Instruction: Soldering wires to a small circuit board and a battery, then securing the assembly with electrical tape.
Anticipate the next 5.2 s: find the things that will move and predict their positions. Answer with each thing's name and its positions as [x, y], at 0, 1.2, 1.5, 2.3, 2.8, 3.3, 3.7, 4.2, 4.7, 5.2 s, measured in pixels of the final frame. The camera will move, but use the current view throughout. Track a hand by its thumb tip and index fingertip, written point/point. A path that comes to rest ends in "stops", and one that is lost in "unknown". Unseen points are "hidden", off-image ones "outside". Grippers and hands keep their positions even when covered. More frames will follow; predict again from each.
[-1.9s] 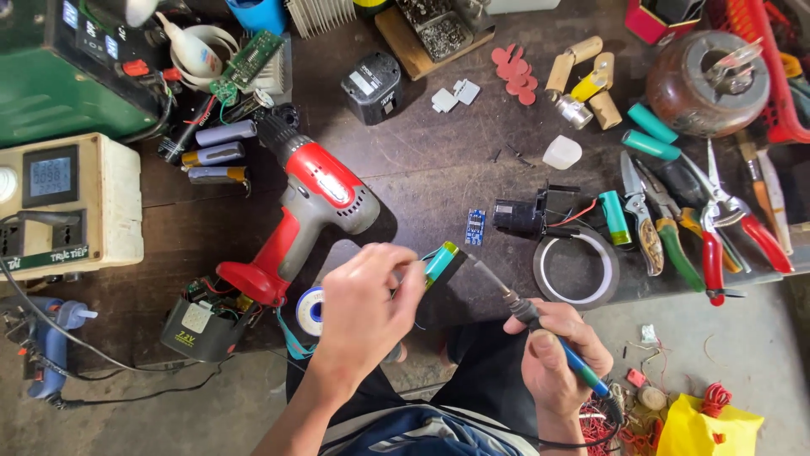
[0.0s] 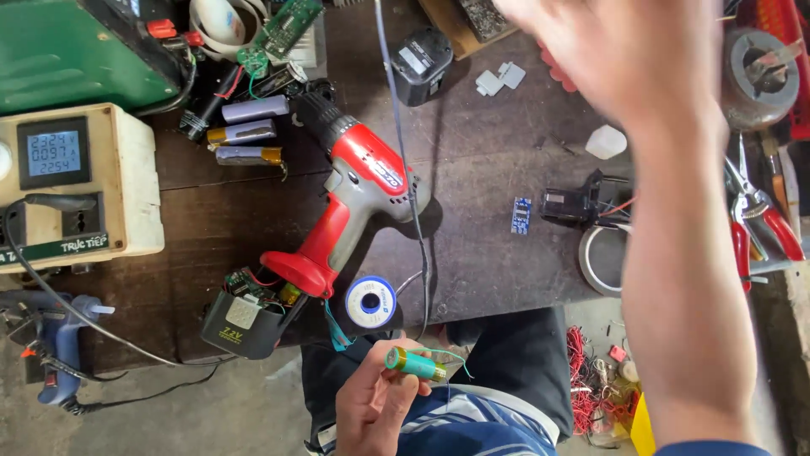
teal battery with green and blue wires: [415, 364] [451, 385] [449, 391] [457, 409] [448, 410] [436, 404] [451, 409] [451, 395] [450, 389] [460, 398]
left hand: [411, 371]/[421, 353] [461, 394]/[458, 375] [464, 402]/[457, 378] [469, 421]/[465, 405] [457, 419]/[453, 408] [429, 406]/[435, 396] [448, 413]/[449, 397] [456, 404]/[456, 390] [439, 375]/[458, 399] [453, 381]/[470, 411]

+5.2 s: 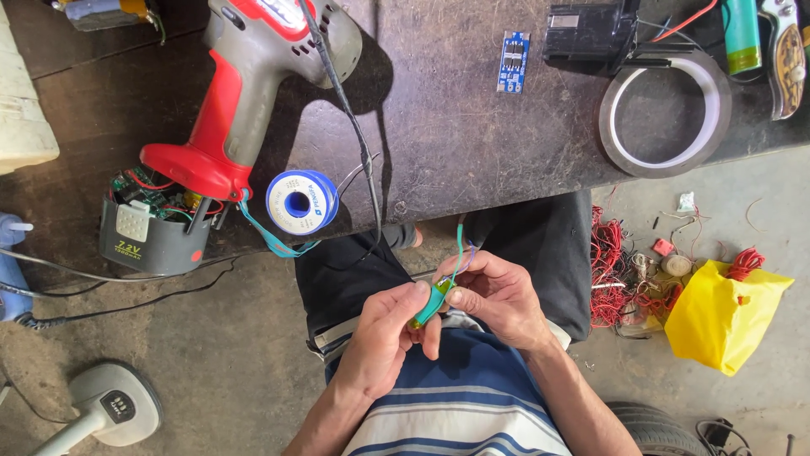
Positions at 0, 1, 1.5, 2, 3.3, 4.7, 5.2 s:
teal battery with green and blue wires: [432, 303] [431, 292] [417, 293] [415, 294] [414, 300] [438, 244] [437, 269]
left hand: [424, 285]/[445, 316] [433, 311]/[429, 299] [426, 308]/[419, 300] [426, 311]/[415, 296] [413, 304]/[413, 288] [432, 239]/[431, 217] [446, 277]/[439, 262]
right hand: [452, 298]/[446, 273] [460, 288]/[459, 257] [450, 287]/[443, 281] [453, 285]/[445, 283] [467, 335]/[481, 258] unknown

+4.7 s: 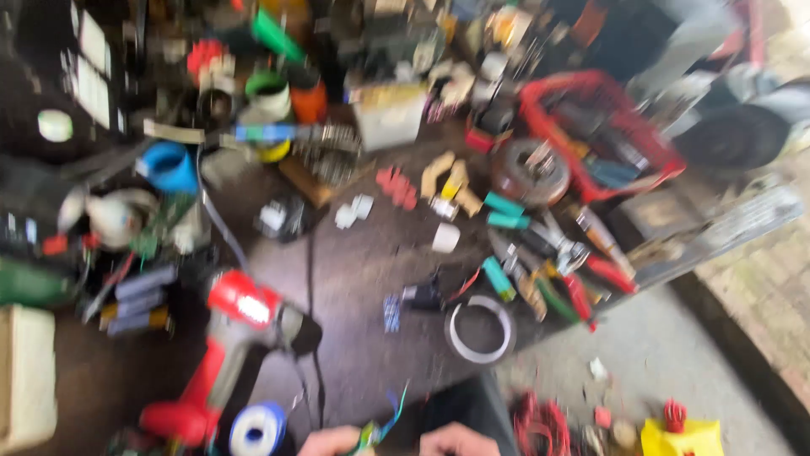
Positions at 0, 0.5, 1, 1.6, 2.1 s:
teal battery with green and blue wires: [366, 440] outside outside outside outside
left hand: [361, 435]/[359, 418] outside/[369, 455] [381, 444]/[378, 441] outside outside

